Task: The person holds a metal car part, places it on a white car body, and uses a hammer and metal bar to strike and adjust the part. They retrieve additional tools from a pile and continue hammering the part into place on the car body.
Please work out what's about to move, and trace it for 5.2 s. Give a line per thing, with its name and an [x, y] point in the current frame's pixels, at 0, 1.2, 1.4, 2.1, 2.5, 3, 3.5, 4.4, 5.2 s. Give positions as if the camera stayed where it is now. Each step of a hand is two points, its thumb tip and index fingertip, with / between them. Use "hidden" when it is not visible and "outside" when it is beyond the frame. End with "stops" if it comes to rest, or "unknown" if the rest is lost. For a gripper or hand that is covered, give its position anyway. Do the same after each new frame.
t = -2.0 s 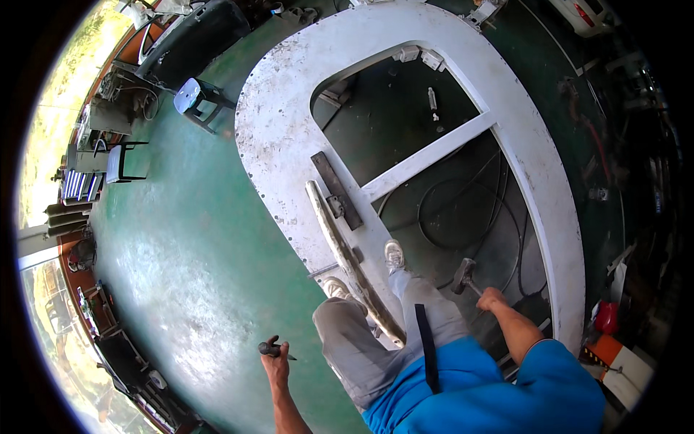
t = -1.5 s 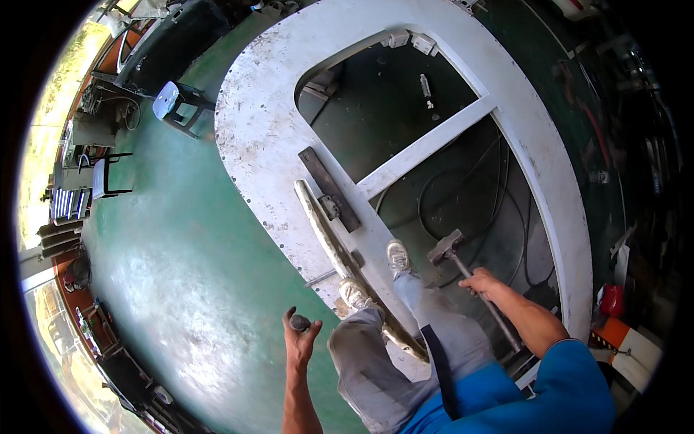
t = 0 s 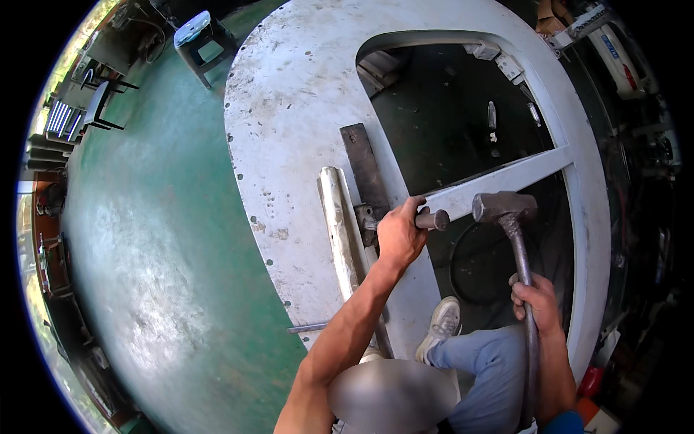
sledgehammer: [515, 237] [479, 248] [483, 251] [469, 254] [467, 251] [614, 211] [638, 310] [519, 301] [468, 253]
steel chisel bar: [421, 220] [408, 213] [417, 211] [409, 217] [409, 215] [391, 207] [416, 213] [424, 241] [403, 214]
left hand: [424, 216]/[420, 204] [413, 213]/[409, 191] [422, 208]/[417, 187] [418, 215]/[417, 191] [417, 216]/[417, 194] [400, 204]/[397, 190] [420, 213]/[420, 196] [427, 235]/[434, 219] [410, 212]/[411, 193]
right hand: [519, 284]/[515, 283] [467, 299]/[486, 294] [462, 301]/[475, 295] [455, 304]/[472, 302] [449, 299]/[460, 300] [569, 294]/[573, 293] unknown

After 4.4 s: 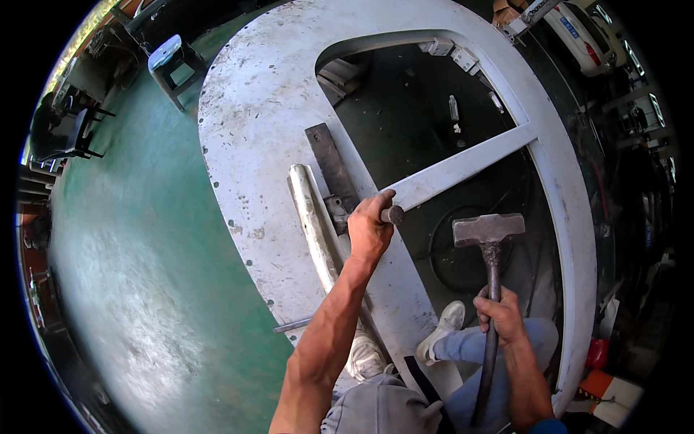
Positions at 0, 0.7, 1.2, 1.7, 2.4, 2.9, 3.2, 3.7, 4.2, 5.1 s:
sledgehammer: [491, 257] [422, 209] [504, 156] [469, 218] [439, 261] [475, 217] [435, 225] [487, 170] [499, 200] [510, 237]
steel chisel bar: [386, 215] [363, 193] [369, 188] [359, 195] [365, 204] [379, 199] [372, 199] [361, 189] [353, 200] [372, 197]
left hand: [388, 209]/[392, 193] [369, 190]/[367, 173] [368, 188]/[365, 171] [378, 186]/[374, 171] [371, 199]/[369, 186] [377, 195]/[377, 178] [376, 194]/[372, 176] [366, 185]/[362, 172] [374, 190]/[369, 176] [374, 189]/[374, 176]
right hand: [477, 300]/[481, 299] [421, 266]/[439, 273] [501, 245]/[513, 244] [556, 180]/[559, 183] [445, 308]/[452, 307] [465, 288]/[473, 279] [433, 287]/[445, 283] [489, 250]/[501, 252] [601, 213]/[596, 231] [496, 291]/[498, 290]

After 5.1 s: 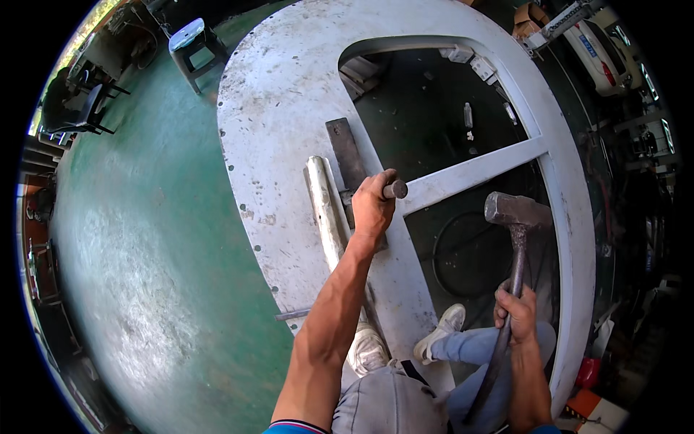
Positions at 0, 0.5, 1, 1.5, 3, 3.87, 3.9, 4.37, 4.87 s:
sledgehammer: [518, 241] [454, 183] [498, 159] hidden [472, 273] [450, 200] [445, 203] [450, 188] [479, 215]
steel chisel bar: [389, 191] [385, 183] [374, 174] [370, 183] [404, 224] [382, 189] [383, 188] [384, 185] [379, 195]
left hand: [392, 184]/[393, 171] [384, 181]/[384, 166] [376, 173]/[373, 161] [372, 181]/[372, 168] [415, 218]/[417, 207] [386, 188]/[387, 171] [386, 188]/[387, 170] [387, 183]/[388, 169] [378, 191]/[378, 177]
right hand: [501, 291]/[503, 291] [445, 243]/[458, 250] [493, 238]/[503, 243] [622, 216]/[622, 230] [462, 307]/[456, 304] [445, 257]/[459, 261] [442, 257]/[456, 262] [455, 245]/[470, 254] unknown

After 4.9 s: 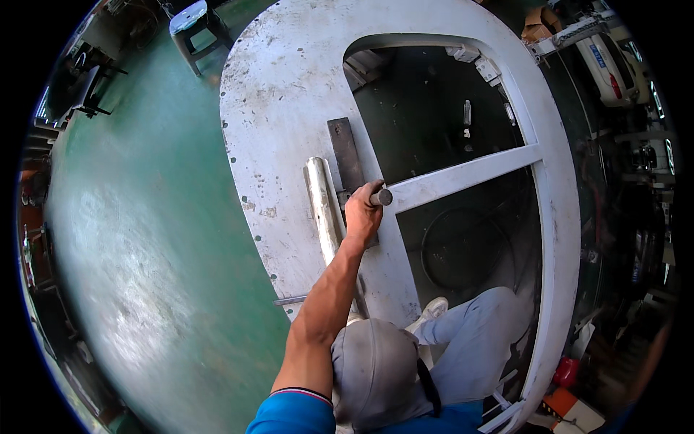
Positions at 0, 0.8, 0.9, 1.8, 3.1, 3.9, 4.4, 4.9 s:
sledgehammer: [464, 232] [493, 264] [485, 266] [467, 251] hidden [538, 249] [453, 248] [426, 234]
steel chisel bar: [375, 199] [394, 265] [393, 266] [372, 185] [365, 192] [401, 266] [402, 273] [416, 264]
left hand: [374, 195]/[375, 182] [407, 256]/[409, 247] [405, 258]/[408, 249] [376, 181]/[377, 172] [371, 187]/[370, 175] [414, 257]/[414, 247] [424, 263]/[421, 257] [452, 318]/[467, 300]
right hand: [623, 330]/[626, 321] [464, 298]/[466, 301] [458, 300]/[460, 303] [443, 291]/[448, 294] [630, 350]/[636, 336] [490, 282]/[492, 285] [444, 277]/[435, 275] [421, 262]/[399, 264]

